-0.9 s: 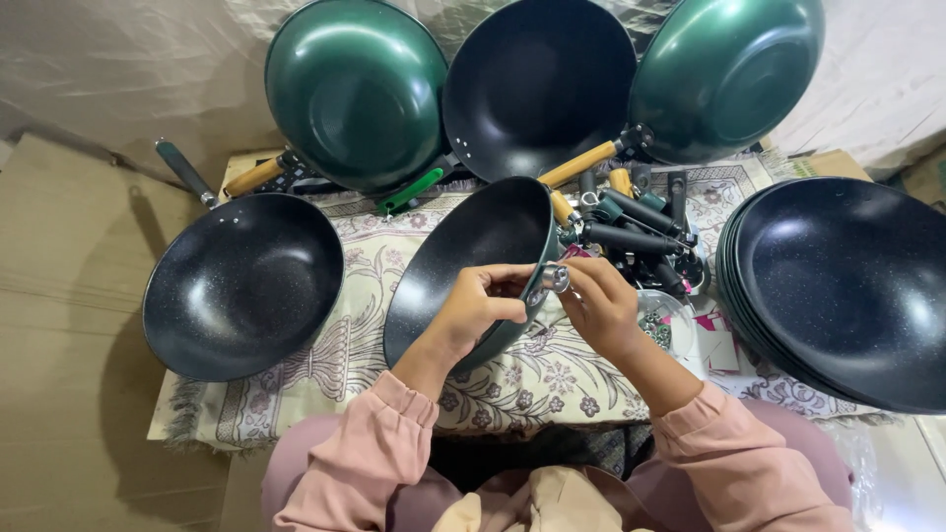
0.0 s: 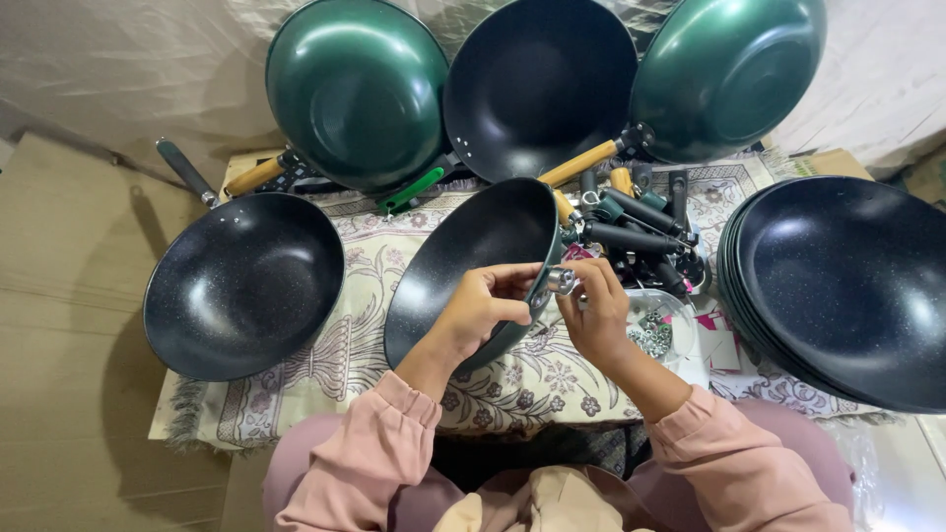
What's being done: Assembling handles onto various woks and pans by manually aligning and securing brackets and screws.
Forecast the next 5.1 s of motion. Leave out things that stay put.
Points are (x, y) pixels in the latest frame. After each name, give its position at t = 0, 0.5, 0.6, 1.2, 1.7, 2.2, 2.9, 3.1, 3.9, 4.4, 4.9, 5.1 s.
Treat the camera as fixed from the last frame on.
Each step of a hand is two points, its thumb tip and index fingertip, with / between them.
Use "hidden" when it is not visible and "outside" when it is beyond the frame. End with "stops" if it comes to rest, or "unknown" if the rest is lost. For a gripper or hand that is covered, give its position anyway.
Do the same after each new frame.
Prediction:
green wok with black interior and metal handle bracket: (470, 273) (469, 273) (469, 274) (471, 274) (471, 277) (470, 275) (472, 277) (474, 278) (485, 293) (468, 301) stops
left hand: (534, 322)/(547, 266) (529, 322)/(539, 258) (530, 322)/(540, 258) (529, 323)/(538, 257) (533, 328)/(544, 261) (531, 324)/(541, 258) (538, 326)/(547, 264) (544, 326)/(549, 264) (576, 355)/(579, 304) (568, 370)/(564, 316) (527, 398)/(524, 354) (535, 392)/(527, 354)
right hand: (559, 275)/(560, 268) (563, 274)/(558, 270) (561, 275)/(558, 270) (559, 277)/(553, 271) (565, 269)/(564, 272) (560, 274)/(556, 267) (559, 281)/(565, 274) (562, 280)/(568, 270) (569, 303)/(585, 303) (560, 311)/(577, 302) (540, 337)/(573, 344) (536, 347)/(575, 365)

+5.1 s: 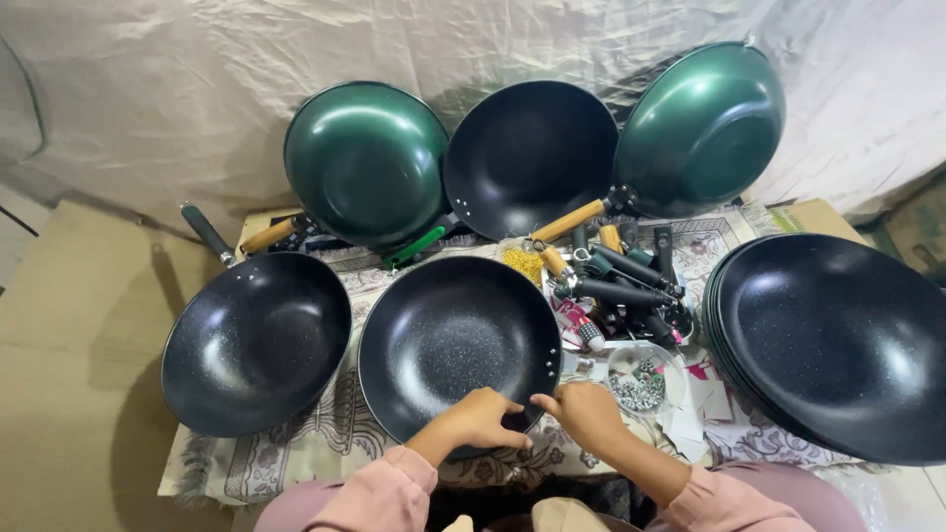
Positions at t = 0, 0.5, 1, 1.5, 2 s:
green wok with black interior and metal handle bracket: (460, 356) (451, 374) (450, 379) (454, 371) (479, 375)
left hand: (530, 447)/(523, 407) (524, 466)/(534, 393) (549, 437)/(534, 372) (544, 394)/(535, 349) (419, 337)/(401, 297)
right hand: (532, 400)/(570, 417) (545, 351)/(552, 367) (539, 370)/(543, 331) (547, 352)/(551, 338) (548, 320)/(551, 299)

